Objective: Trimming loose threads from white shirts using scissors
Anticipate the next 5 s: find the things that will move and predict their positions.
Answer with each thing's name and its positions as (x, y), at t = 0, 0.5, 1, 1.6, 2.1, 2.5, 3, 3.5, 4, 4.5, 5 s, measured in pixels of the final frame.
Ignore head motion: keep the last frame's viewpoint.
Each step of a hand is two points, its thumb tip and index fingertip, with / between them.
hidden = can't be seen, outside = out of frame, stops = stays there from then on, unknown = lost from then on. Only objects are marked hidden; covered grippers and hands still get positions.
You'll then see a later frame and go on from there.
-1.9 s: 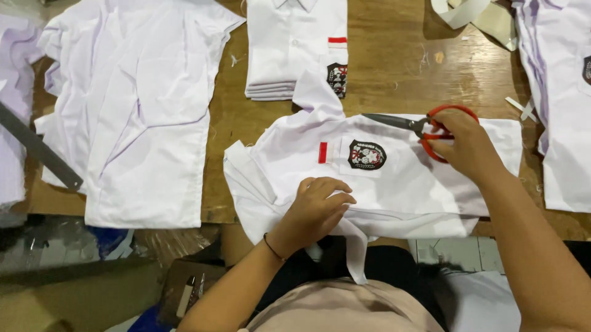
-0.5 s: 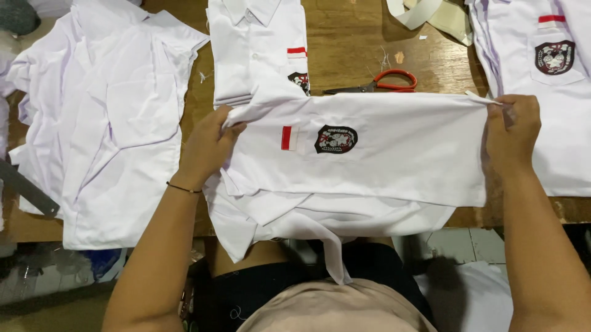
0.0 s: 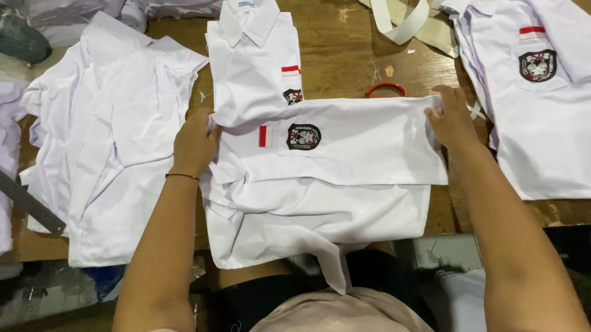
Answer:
white shirt with pocket badge: (319, 171) (314, 175) (323, 187) (327, 187) (335, 189) (332, 186) (326, 188) (326, 191) (323, 182) (312, 176) (312, 171)
left hand: (218, 125)/(214, 114) (207, 183)/(187, 147) (176, 170)/(180, 159) (251, 207)/(234, 181) (227, 199)/(227, 182) (246, 170)/(244, 174) (233, 188)/(216, 174) (418, 225)/(425, 200) (435, 196)/(435, 192) (383, 103)/(375, 107) (378, 87)/(378, 91)
right hand: (427, 113)/(434, 90) (410, 206)/(429, 212) (465, 198)/(470, 206) (443, 197)/(450, 200) (460, 195)/(461, 197) (463, 192)/(460, 194) (454, 206)/(454, 207) (445, 206)/(449, 204) (425, 149)/(428, 147) (391, 102)/(388, 86) (399, 86)/(396, 71)

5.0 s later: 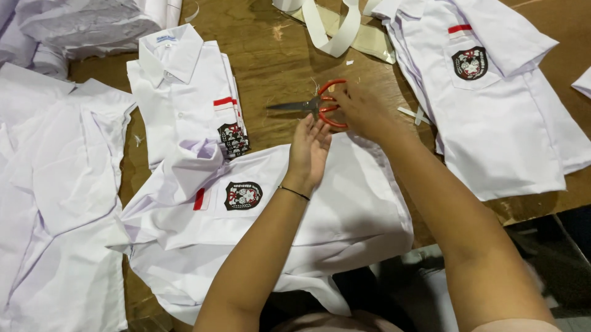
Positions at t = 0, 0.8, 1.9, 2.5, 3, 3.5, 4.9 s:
red-handled scissors: (314, 105) (460, 245) (452, 292) (454, 291) (454, 291) (442, 283) (456, 279)
white shirt with pocket badge: (259, 212) (271, 225) (262, 231) stops
left hand: (311, 116)/(316, 116) (405, 241)/(404, 228) (399, 242)/(402, 227) (390, 248)/(400, 229) (395, 238)/(393, 238) (393, 233)/(392, 232) (385, 241)/(383, 240)
right hand: (337, 108)/(331, 94) (441, 258)/(458, 258) (438, 313)/(468, 305) (440, 310)/(470, 298) (441, 312)/(469, 306) (430, 305)/(459, 290) (452, 305)/(475, 283)

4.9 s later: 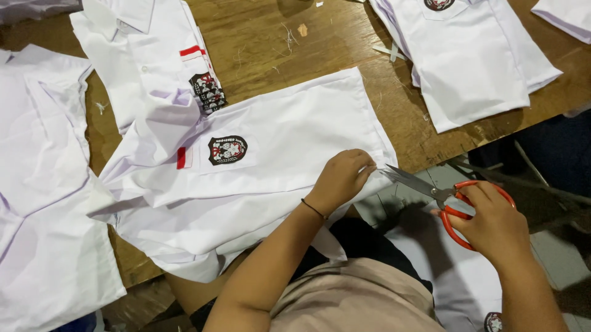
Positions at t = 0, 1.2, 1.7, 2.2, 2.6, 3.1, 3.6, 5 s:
red-handled scissors: (440, 195) (428, 190) (429, 195) (440, 194) (430, 188) (423, 191) (434, 201) (425, 191)
left hand: (373, 168)/(371, 168) (373, 164)/(370, 165) (370, 162)/(369, 164) (376, 173)/(379, 160) (375, 158)/(377, 151) (369, 154)/(371, 150) (378, 165)/(374, 161) (377, 168)/(372, 170)
right hand: (439, 217)/(457, 194) (428, 210)/(447, 189) (424, 215)/(446, 196) (430, 212)/(447, 203) (417, 203)/(430, 198) (408, 205)/(426, 199) (431, 219)/(454, 209) (417, 202)/(449, 196)

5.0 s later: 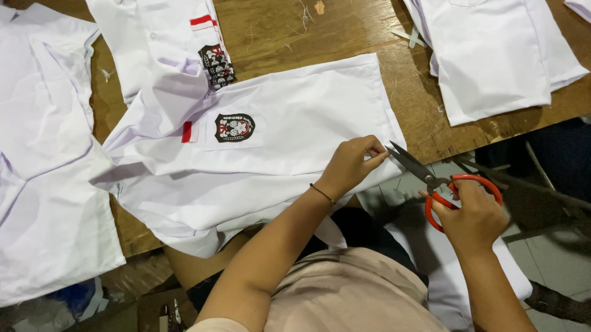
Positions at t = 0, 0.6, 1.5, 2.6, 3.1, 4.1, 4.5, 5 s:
red-handled scissors: (433, 183) (434, 182) (443, 176) (324, 119) (301, 55) (277, 54) stops
white shirt with pocket badge: (260, 155) (261, 154) (261, 155) (245, 162) (252, 156) (267, 145) (260, 151) (266, 155)
left hand: (387, 155)/(381, 157) (385, 155)/(381, 156) (388, 157)/(398, 151) (218, 203)/(219, 187) (177, 205)/(183, 194) (115, 195)/(98, 186) (104, 183)/(92, 167) (102, 195)/(102, 180)
right hand: (423, 193)/(457, 190) (427, 192)/(454, 185) (428, 189)/(447, 182) (327, 141)/(333, 121) (308, 72)/(302, 49) (330, 72)/(333, 60) (378, 130)/(388, 128) (387, 107)/(394, 106)

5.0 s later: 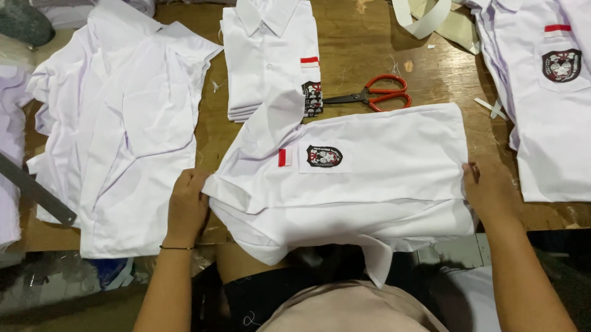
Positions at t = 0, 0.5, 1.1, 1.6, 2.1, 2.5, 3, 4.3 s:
white shirt with pocket badge: (346, 184) (343, 188) (349, 192) (352, 189) (340, 189) (344, 194) (343, 197) (352, 190)
left hand: (204, 186)/(209, 173) (199, 192)/(197, 179) (212, 216)/(217, 177) (223, 218)/(232, 193) (176, 183)/(174, 185) (187, 180)/(191, 177) (246, 265)/(234, 256) (244, 198)/(231, 177)
right hand: (467, 168)/(473, 168) (470, 163)/(477, 164) (469, 167)/(477, 165) (469, 159)/(472, 160) (486, 148)/(491, 146) (474, 145)/(477, 149) (387, 279)/(399, 257) (489, 172)/(499, 170)

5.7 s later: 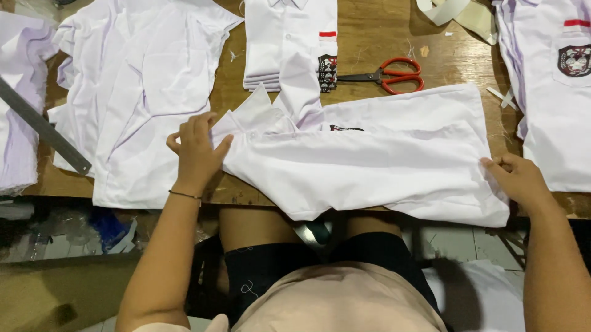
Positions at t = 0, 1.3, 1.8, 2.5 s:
left hand: (230, 139)/(216, 119) (257, 142)/(254, 124) (307, 165)/(314, 157) (340, 189)/(344, 164)
right hand: (484, 160)/(490, 175) (465, 139)/(468, 132) (428, 143)/(430, 148) (396, 150)/(387, 134)

